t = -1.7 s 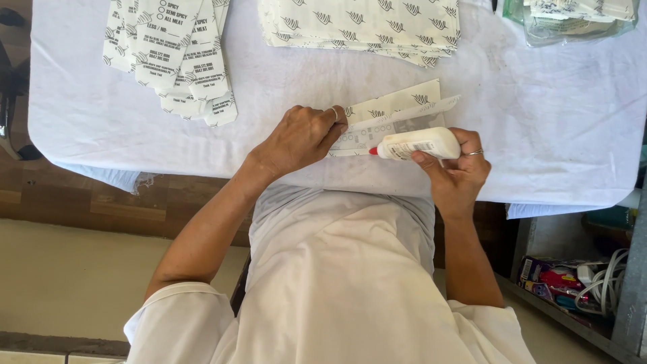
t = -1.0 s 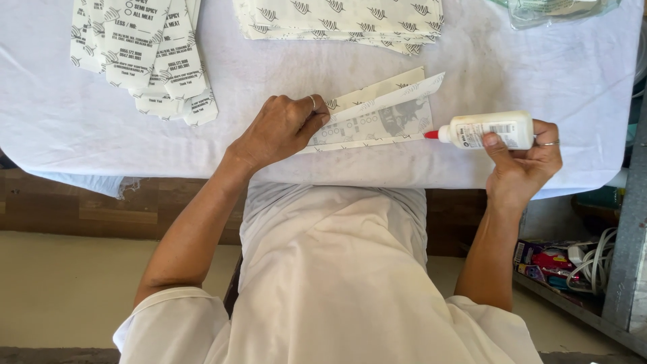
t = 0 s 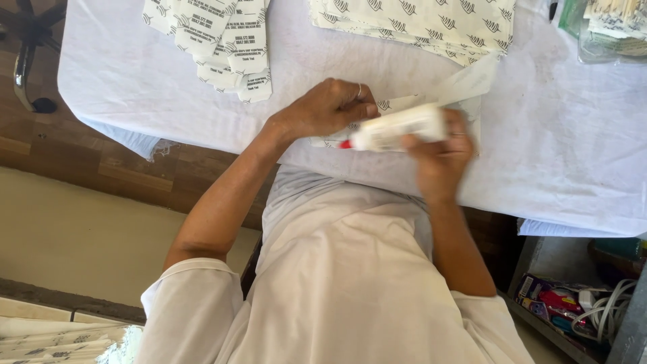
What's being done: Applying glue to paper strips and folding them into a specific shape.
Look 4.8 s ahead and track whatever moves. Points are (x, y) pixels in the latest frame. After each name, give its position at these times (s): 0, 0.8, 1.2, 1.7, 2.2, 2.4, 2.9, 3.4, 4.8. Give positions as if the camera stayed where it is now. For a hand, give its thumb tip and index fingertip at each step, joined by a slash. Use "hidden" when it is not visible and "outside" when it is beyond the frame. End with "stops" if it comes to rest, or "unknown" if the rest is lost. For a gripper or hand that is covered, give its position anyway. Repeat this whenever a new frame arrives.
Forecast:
white glue bottle with red tip: (396, 128) (548, 149) (548, 149) (548, 149) (548, 149) (548, 149) (548, 149) (548, 149) (497, 170)
tapered printed paper sleeve: (402, 109) (420, 116) (417, 119) (414, 119) (402, 127) (400, 127) (393, 143) (364, 137) outside
tapered printed paper sleeve: (414, 16) (414, 16) (414, 16) (414, 16) (414, 16) (414, 16) (414, 16) outside (438, 120)
left hand: (373, 110)/(375, 113) (360, 161)/(379, 145) (348, 159)/(351, 146) (377, 148)/(376, 148) (381, 169)/(383, 150) (380, 176)/(381, 152) (364, 168)/(382, 160) (351, 136)/(353, 111) (385, 134)/(375, 140)
right hand: (408, 133)/(436, 116) (382, 184)/(410, 132) (461, 169)/(487, 142) (460, 150)/(461, 147) (418, 179)/(432, 143) (462, 174)/(471, 153) (463, 47)/(469, 25) (429, 44)/(426, 31) (482, 175)/(511, 168)

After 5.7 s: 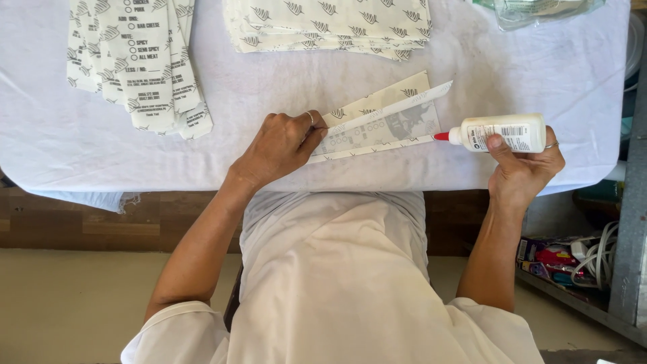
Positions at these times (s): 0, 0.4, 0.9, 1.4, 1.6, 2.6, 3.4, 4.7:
white glue bottle with red tip: (497, 133) (423, 141) (324, 152) (494, 127) (494, 132) (494, 132) (497, 134) (505, 140)
tapered printed paper sleeve: (374, 123) (368, 123) (361, 121) (361, 125) (359, 129) (200, 55) (154, 40) (154, 40)
tapered printed paper sleeve: (334, 14) (334, 14) (334, 14) (334, 14) (334, 14) (330, 16) (364, 120) (373, 121)
left hand: (319, 129)/(315, 134) (317, 126)/(318, 128) (317, 126)/(319, 127) (329, 174)/(335, 155) (330, 172)/(338, 156) (154, 77)/(165, 51) (334, 156)/(336, 135) (319, 117)/(318, 123)
right hand: (490, 134)/(514, 134) (413, 148)/(436, 135) (324, 162)/(342, 145) (496, 121)/(517, 102) (384, 162)/(385, 128) (371, 57)/(363, 30) (488, 138)/(521, 115) (494, 142)/(521, 145)

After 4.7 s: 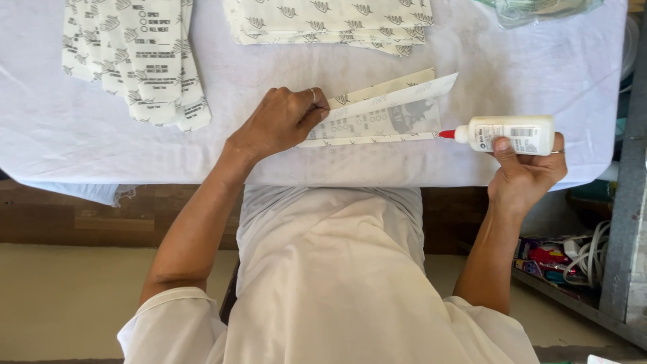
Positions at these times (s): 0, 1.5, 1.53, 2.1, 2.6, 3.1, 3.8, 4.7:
white glue bottle with red tip: (504, 134) (436, 133) (428, 133) (317, 128) (502, 117) stops
tapered printed paper sleeve: (374, 114) (372, 114) (371, 115) (367, 104) (363, 112) (366, 115) (356, 145) (162, 39)
tapered printed paper sleeve: (334, 14) (334, 14) (334, 14) (334, 14) (334, 14) (334, 14) (334, 14) (366, 116)
left hand: (320, 109)/(319, 116) (322, 111)/(322, 109) (322, 111)/(322, 110) (319, 102)/(321, 106) (318, 149)/(330, 140) (302, 158)/(318, 149) (348, 179)/(360, 150) (321, 112)/(318, 106)
right hand: (494, 138)/(520, 140) (428, 136)/(453, 130) (419, 137)/(444, 130) (323, 140)/(341, 121) (515, 107)/(541, 86) (398, 167)/(412, 124) (457, 119)/(468, 101) (425, 132)/(431, 115)

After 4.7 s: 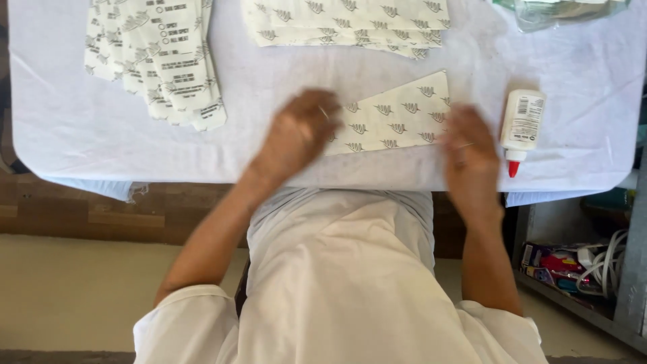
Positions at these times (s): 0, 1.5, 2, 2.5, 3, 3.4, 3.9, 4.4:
white glue bottle with red tip: (522, 124) (515, 137) (411, 139) (357, 133) (504, 122) stops
tapered printed paper sleeve: (379, 119) (395, 118) (384, 118) (378, 107) (379, 117) stops
left hand: (334, 114)/(332, 109) (340, 120)/(343, 119) (340, 113)/(343, 114) (338, 117)/(340, 120) (343, 151)/(340, 148) (341, 146)/(341, 150) (344, 159)/(351, 152) (341, 161)/(348, 154)
right hand: (439, 137)/(446, 119) (500, 140)/(531, 126) (396, 150)/(415, 133) (354, 146)/(368, 128) (502, 122)/(514, 111) (428, 137)/(424, 138) (394, 157)/(393, 139) (382, 135)/(388, 101)

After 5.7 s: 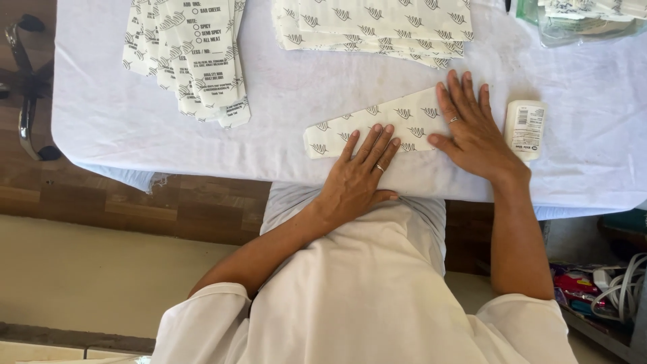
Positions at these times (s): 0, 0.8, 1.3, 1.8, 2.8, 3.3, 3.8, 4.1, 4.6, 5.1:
white glue bottle with red tip: (525, 132) (525, 132) (519, 136) (508, 135) (512, 126) (376, 127) (513, 110) (522, 113) (530, 120) (530, 120)
tapered printed paper sleeve: (389, 125) (205, 42) stops
tapered printed paper sleeve: (376, 18) (390, 64) (400, 106) (414, 108) (410, 107) (397, 97) (404, 106) (400, 107) (393, 108) (387, 123)
left hand: (399, 196)/(399, 140) (177, 6)/(174, 7) (374, 142)/(374, 124) (366, 115)/(365, 115) (366, 98)/(360, 106) (361, 92)/(357, 104) (361, 140)/(371, 123) (360, 150)/(371, 139) (311, 162)/(319, 147) (392, 191)/(400, 141)
right hand: (430, 135)/(437, 83) (420, 78)/(406, 74) (512, 144)/(550, 123) (496, 144)/(526, 135) (500, 130)/(528, 125) (369, 137)/(387, 126) (522, 103)/(543, 91) (508, 111)/(524, 91) (437, 161)/(462, 115) (422, 62)/(427, 37)

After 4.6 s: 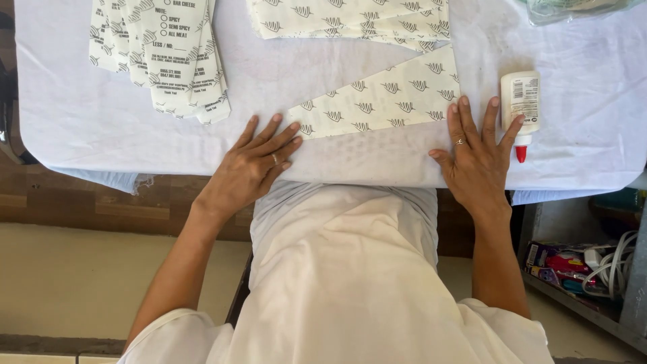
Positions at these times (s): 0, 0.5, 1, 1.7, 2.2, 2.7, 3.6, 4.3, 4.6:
white glue bottle with red tip: (520, 106) (520, 106) (520, 106) (530, 115) (488, 145) (463, 134) (422, 136) (426, 108) (526, 118)
tapered printed paper sleeve: (379, 101) (374, 116) (243, 46) (179, 33) stops
tapered printed paper sleeve: (352, 12) (352, 12) (365, 60) (380, 115) (378, 115) (386, 115) (387, 112) (371, 115) (379, 111)
left hand: (297, 161)/(304, 144) (382, 186)/(388, 136) (211, 44)/(221, 32) (355, 147)/(352, 128) (348, 134)/(344, 134) (339, 117)/(338, 121) (332, 109)/(336, 114) (330, 127)/(342, 121) (342, 151)/(348, 140)
right hand: (426, 154)/(450, 106) (408, 52)/(412, 26) (407, 76)/(394, 73) (515, 129)/(538, 116) (475, 152)/(508, 143) (449, 141)/(479, 131) (408, 145)/(438, 130) (426, 109)/(458, 92) (533, 106)/(560, 89)

